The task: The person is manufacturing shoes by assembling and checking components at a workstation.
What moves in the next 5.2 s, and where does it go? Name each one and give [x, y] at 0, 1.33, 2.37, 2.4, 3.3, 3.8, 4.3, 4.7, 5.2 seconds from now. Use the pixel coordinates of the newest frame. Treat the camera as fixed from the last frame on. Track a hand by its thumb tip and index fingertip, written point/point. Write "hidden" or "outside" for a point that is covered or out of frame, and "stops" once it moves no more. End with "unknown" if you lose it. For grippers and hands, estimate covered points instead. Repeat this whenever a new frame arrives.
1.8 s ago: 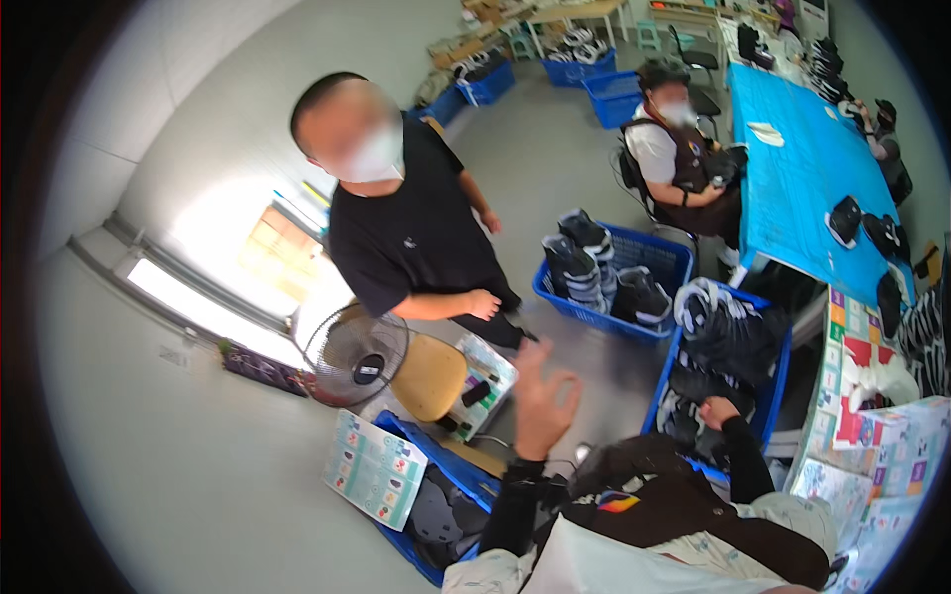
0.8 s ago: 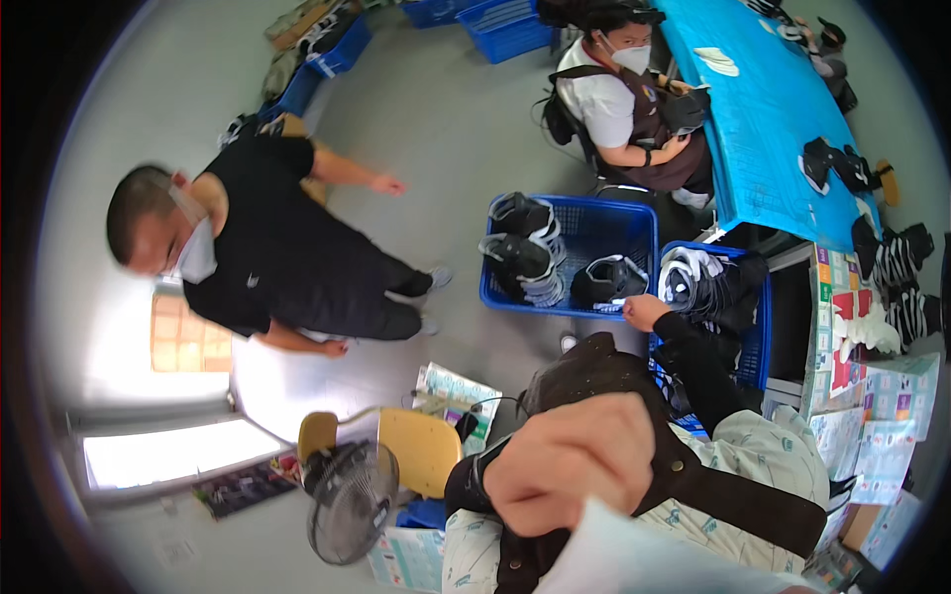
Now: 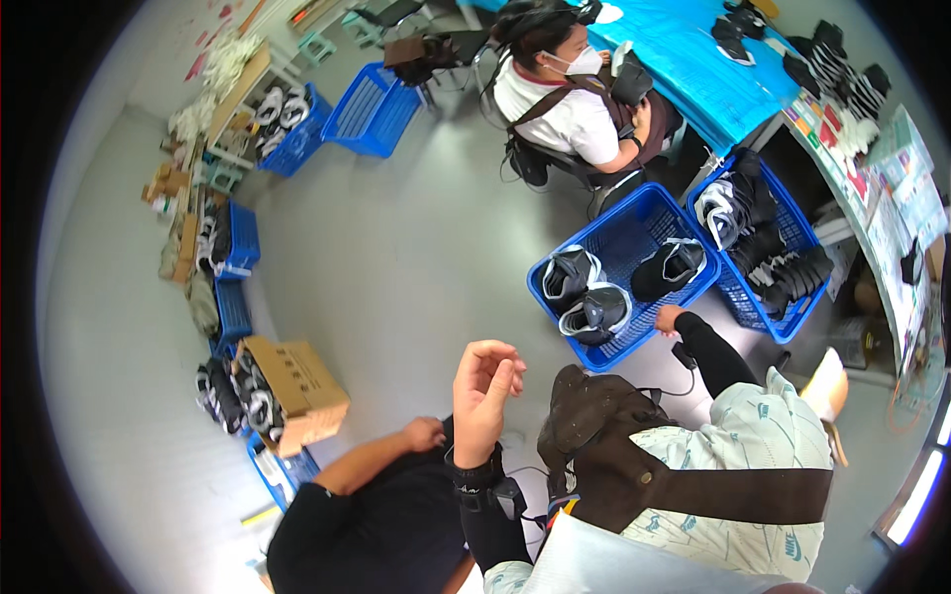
left hand: [510, 360]/[510, 348] [473, 458]/[471, 449] [465, 422]/[464, 413] [473, 413]/[473, 405] [515, 376]/[517, 379] [531, 379]/[531, 383] [543, 383]/[543, 384] [547, 369]/[546, 377] [510, 401]/[515, 400]
right hand: [654, 322]/[661, 329] [566, 355]/[570, 355] [558, 367]/[563, 365] [563, 363]/[568, 361] [706, 392]/[702, 399] [705, 390]/[701, 396] [716, 409]/[713, 416] [717, 398]/[713, 405] [678, 334]/[678, 342]

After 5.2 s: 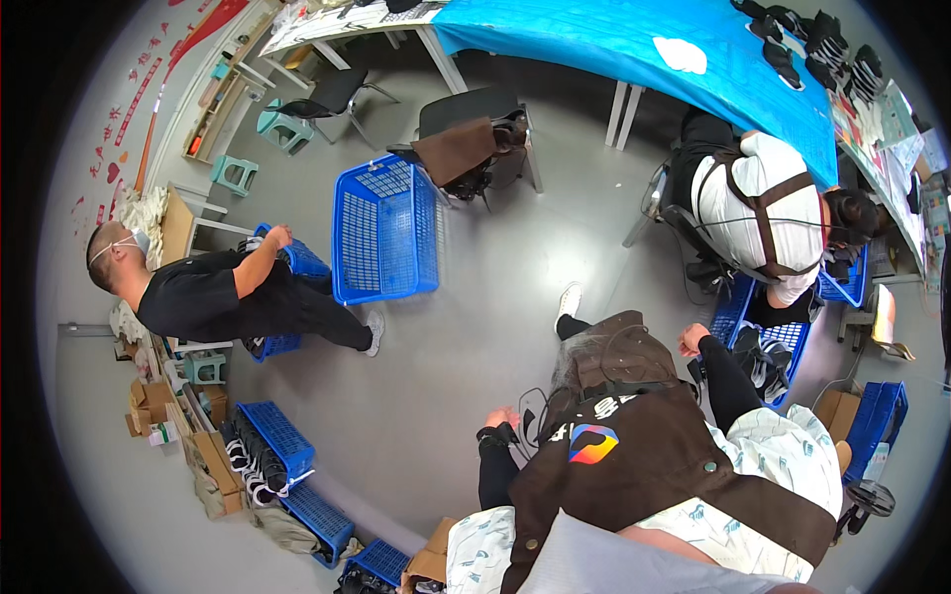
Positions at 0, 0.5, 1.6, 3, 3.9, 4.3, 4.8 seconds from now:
left hand: [509, 403]/[514, 402] [495, 371]/[500, 373] [474, 315]/[468, 306] [380, 175]/[386, 173] [407, 125]/[423, 123] [369, 123]/[395, 109] [360, 104]/[372, 74]
right hand: [676, 334]/[676, 342] [665, 316]/[669, 324] [650, 263]/[650, 267] [613, 107]/[624, 98] [258, 50]/[254, 62] [288, 127]/[277, 109] [346, 105]/[346, 100]

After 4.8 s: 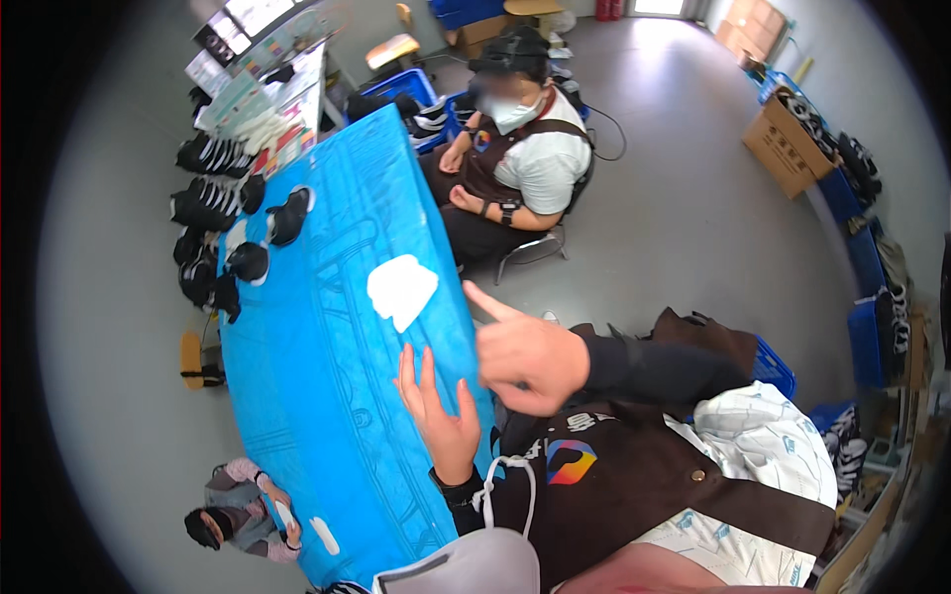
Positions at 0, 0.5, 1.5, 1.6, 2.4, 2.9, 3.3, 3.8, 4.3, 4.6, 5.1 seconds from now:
left hand: [463, 378]/[432, 345] [440, 343]/[491, 307] [398, 364]/[330, 365] [401, 365]/[327, 367] [454, 344]/[417, 319] [474, 364]/[460, 349] [472, 400]/[436, 386] [459, 387]/[439, 371] [288, 410]/[298, 384] [284, 401]/[274, 390] [391, 357]/[377, 344]
right hand: [506, 385]/[496, 382] [473, 370]/[465, 295] [288, 416]/[247, 299] [300, 337]/[285, 259] [556, 281]/[550, 281] [554, 298]/[553, 297] [595, 277]/[572, 287] [591, 348]/[599, 344] [587, 313]/[592, 307] [575, 297]/[581, 293] [594, 313]/[512, 340]

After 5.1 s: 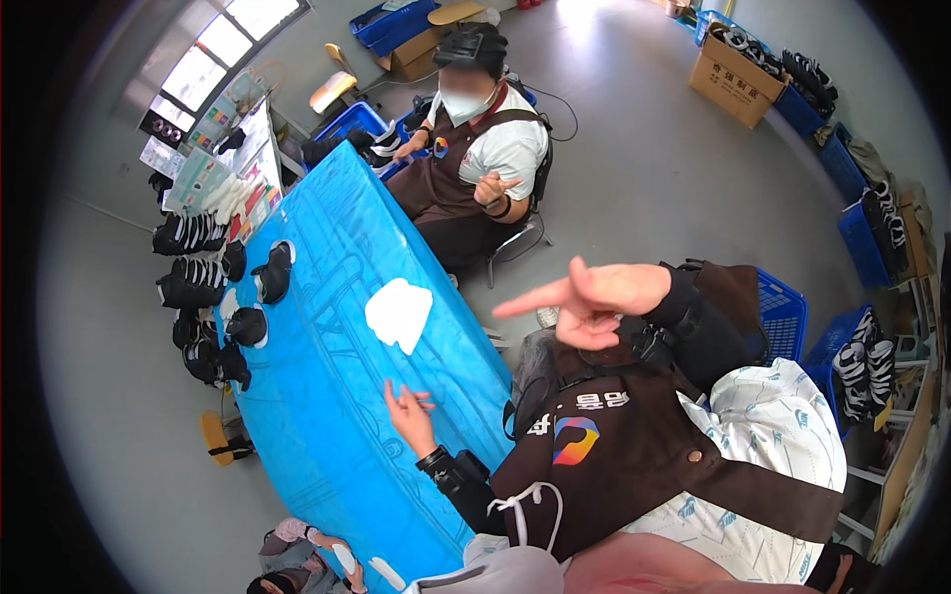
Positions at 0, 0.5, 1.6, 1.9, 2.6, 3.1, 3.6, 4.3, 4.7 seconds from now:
left hand: [404, 387]/[387, 378] [517, 453]/[511, 456] [284, 545]/[276, 534] [112, 433]/[99, 411] unknown
right hand: [573, 267]/[508, 324] [557, 270]/[522, 313] [419, 281]/[440, 305] [456, 430]/[406, 405] [607, 319]/[582, 323] [797, 181]/[677, 170] [554, 405]/[502, 351] [608, 313]/[615, 307] [643, 328]/[651, 332]

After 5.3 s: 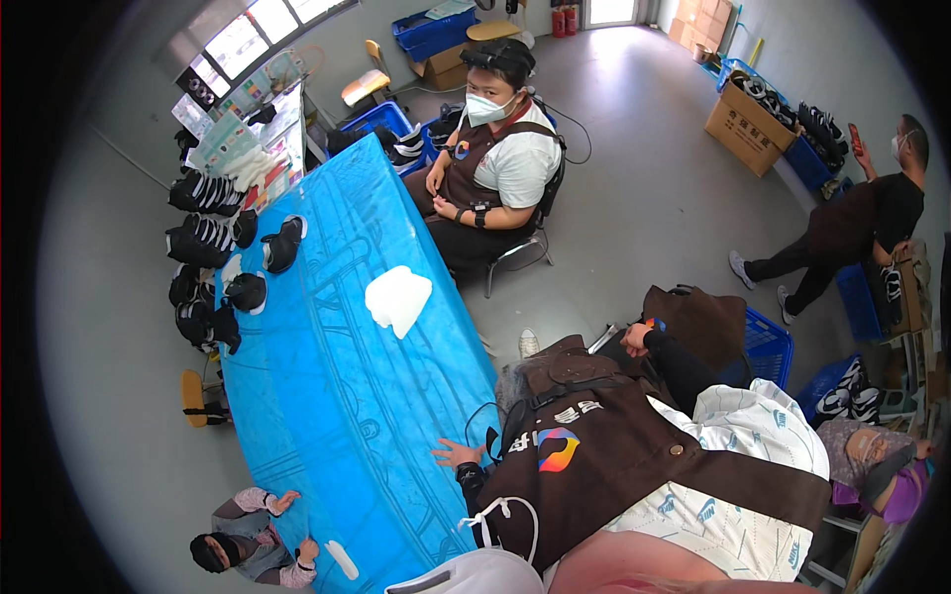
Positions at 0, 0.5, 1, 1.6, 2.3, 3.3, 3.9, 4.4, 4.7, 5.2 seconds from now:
right hand: [619, 339]/[624, 344] [621, 343]/[626, 349] [620, 342]/[623, 345] [630, 344]/[632, 345] [617, 328]/[619, 331] [620, 334]/[621, 338] [616, 341]/[617, 346] [636, 324]/[636, 330] [621, 311]/[621, 319] [628, 325]/[633, 330]

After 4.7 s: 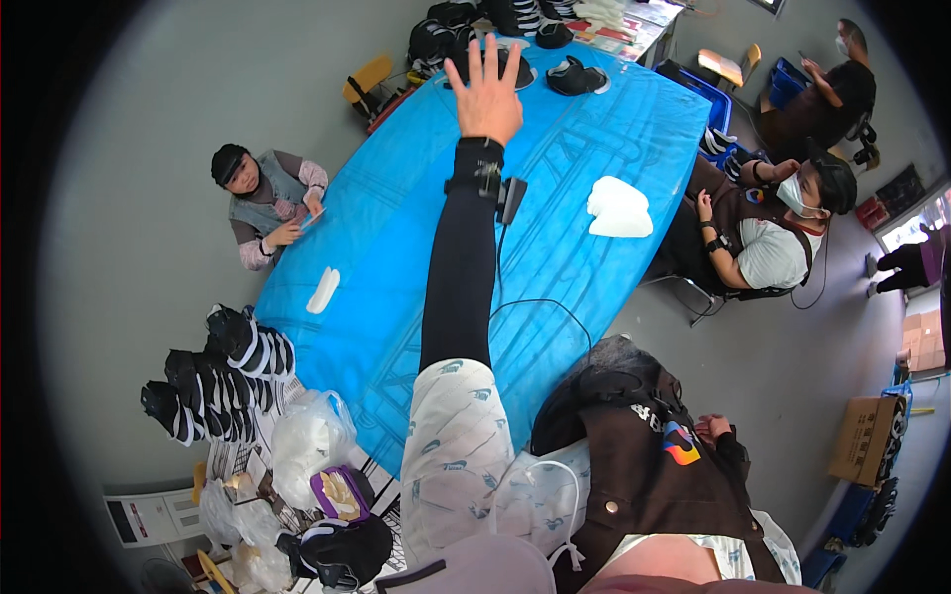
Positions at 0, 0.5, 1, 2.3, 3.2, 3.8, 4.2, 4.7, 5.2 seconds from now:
left hand: [537, 90]/[530, 43] [574, 340]/[565, 312] [569, 341]/[564, 308] [564, 344]/[558, 305] [568, 334]/[561, 296] [574, 328]/[567, 296] [564, 325]/[557, 296] [566, 328]/[560, 299] [566, 340]/[553, 301]
right hand: [709, 419]/[702, 422] [696, 431]/[693, 437] [694, 427]/[692, 430] [677, 435]/[673, 440] [665, 427]/[661, 431] stops

